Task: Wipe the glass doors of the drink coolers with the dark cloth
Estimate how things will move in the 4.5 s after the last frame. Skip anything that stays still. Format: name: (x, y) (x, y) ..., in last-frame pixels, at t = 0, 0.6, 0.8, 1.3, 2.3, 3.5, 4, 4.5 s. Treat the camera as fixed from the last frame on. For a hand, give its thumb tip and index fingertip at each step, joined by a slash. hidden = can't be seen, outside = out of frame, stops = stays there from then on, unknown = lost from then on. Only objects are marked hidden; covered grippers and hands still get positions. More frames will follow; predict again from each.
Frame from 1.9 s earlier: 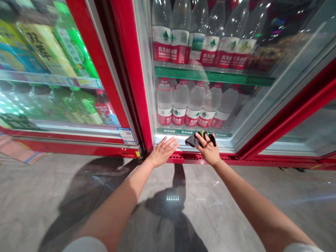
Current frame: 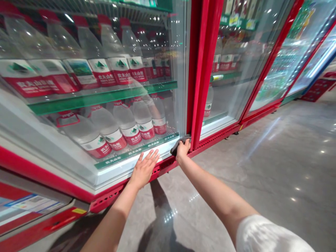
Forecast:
dark grey and yellow cloth: (181, 143) (179, 134) (178, 134) (177, 141) (190, 125) (189, 148) (178, 137) (178, 135)
left hand: (150, 167)/(160, 156) (147, 166)/(158, 153) (146, 167)/(157, 153) (145, 166)/(155, 153) (158, 159)/(167, 146) (156, 161)/(164, 147) (154, 160)/(161, 145) (152, 162)/(159, 148)
right hand: (172, 138)/(173, 129) (173, 131)/(178, 119) (176, 136)/(182, 125) (174, 138)/(180, 129) (190, 133)/(184, 126) (191, 153)/(183, 151) (179, 137)/(184, 130) (175, 139)/(178, 129)

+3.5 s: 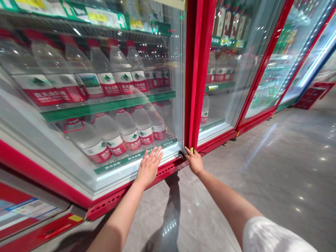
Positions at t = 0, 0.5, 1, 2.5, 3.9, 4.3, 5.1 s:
dark grey and yellow cloth: (187, 153) (176, 142) (177, 141) (172, 148) (154, 156) (143, 153) (144, 155)
left hand: (155, 166)/(163, 152) (153, 164)/(160, 150) (151, 167)/(158, 153) (139, 173)/(147, 158) (121, 181)/(131, 165) (111, 186)/(120, 169) (104, 191)/(115, 174)
right hand: (189, 158)/(181, 156) (177, 143)/(182, 135) (173, 144)/(176, 134) (170, 155)/(163, 146) (153, 164)/(144, 158) (141, 163)/(133, 151) (141, 165)/(131, 157)

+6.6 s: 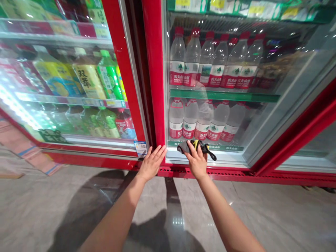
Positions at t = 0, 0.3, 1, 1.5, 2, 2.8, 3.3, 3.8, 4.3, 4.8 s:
dark grey and yellow cloth: (193, 147) (185, 141) (173, 140) (169, 129) (168, 117) (176, 142) (177, 127) (190, 133) (206, 127) (220, 127)
left hand: (157, 162)/(167, 150) (156, 161)/(165, 149) (150, 159)/(156, 146) (146, 154)/(148, 140) (146, 149)/(147, 133) (152, 146)/(154, 131) (155, 145)/(157, 132) (165, 141)/(168, 129) (182, 140)/(187, 128) (199, 139)/(205, 127)
right hand: (189, 154)/(181, 148) (180, 150)/(171, 143) (167, 150)/(160, 149) (162, 143)/(154, 141) (163, 132)/(151, 127) (170, 153)/(166, 152) (170, 137)/(165, 135) (184, 143)/(177, 140) (200, 139)/(193, 133) (213, 139)/(205, 132)

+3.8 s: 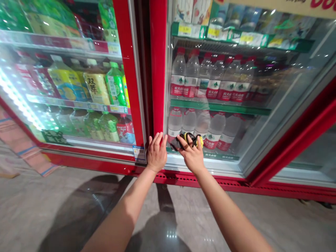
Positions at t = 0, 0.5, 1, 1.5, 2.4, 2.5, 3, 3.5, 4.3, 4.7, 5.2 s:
dark grey and yellow cloth: (188, 141) (203, 136) (217, 136) (236, 137) (252, 139) (254, 146) (259, 148) (264, 140) (258, 124) (262, 124) (243, 118)
left hand: (164, 147)/(167, 136) (180, 147)/(185, 135) (196, 147)/(202, 136) (202, 146)/(208, 135) (218, 151)/(230, 140) (219, 151)/(231, 141) (221, 151)/(234, 141) (221, 152)/(232, 141) (213, 145)/(223, 134) (209, 142)/(217, 131) (201, 141)/(210, 128)
right hand: (182, 150)/(175, 147) (197, 147)/(190, 141) (210, 147)/(202, 141) (228, 147)/(220, 138) (245, 149)/(241, 136) (247, 152)/(249, 138) (255, 153)/(259, 138) (260, 145)/(266, 129) (247, 132)/(251, 120) (257, 130)/(258, 121) (230, 131)/(236, 116)

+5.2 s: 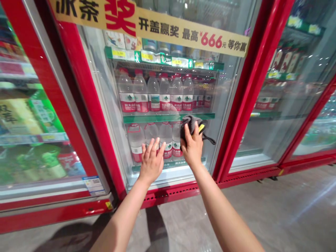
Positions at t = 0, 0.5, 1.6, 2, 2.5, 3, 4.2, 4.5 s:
dark grey and yellow cloth: (192, 127) (178, 137) (154, 152) (137, 154) (134, 156) (122, 155) (107, 108) (120, 132)
left hand: (161, 157)/(165, 143) (151, 158)/(153, 143) (125, 166)/(120, 150) (117, 168)/(109, 153) (109, 169)/(102, 154) (88, 167)/(90, 150) (90, 160)/(90, 142) (91, 158)/(91, 140)
right hand: (185, 141)/(187, 127) (176, 150)/(171, 137) (150, 163)/(137, 154) (134, 165)/(121, 158) (130, 168)/(118, 162) (117, 167)/(105, 164) (113, 127)/(93, 117) (124, 147)/(102, 144)

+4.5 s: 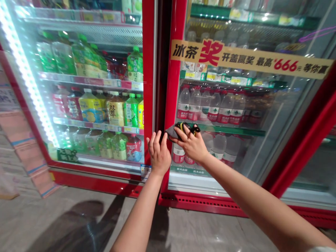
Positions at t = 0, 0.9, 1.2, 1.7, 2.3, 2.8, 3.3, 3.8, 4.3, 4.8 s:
dark grey and yellow cloth: (182, 131) (202, 136) (229, 131) (244, 132) (250, 133) (267, 127) (283, 120) (281, 122) (278, 127) (281, 125)
left hand: (164, 147)/(166, 134) (184, 146)/(184, 131) (197, 148)/(192, 132) (213, 153)/(211, 136) (231, 155)/(234, 138) (241, 145)/(251, 127) (245, 141)/(258, 122) (235, 137)/(255, 119) (234, 135)/(254, 121) (237, 140)/(254, 123)
right hand: (182, 144)/(169, 138) (201, 145)/(191, 134) (221, 141)/(216, 128) (235, 140)/(231, 126) (248, 143)/(241, 129) (261, 142)/(256, 127) (272, 133)/(282, 117) (274, 127)/(286, 112) (271, 127)/(286, 116) (273, 127)/(285, 113)

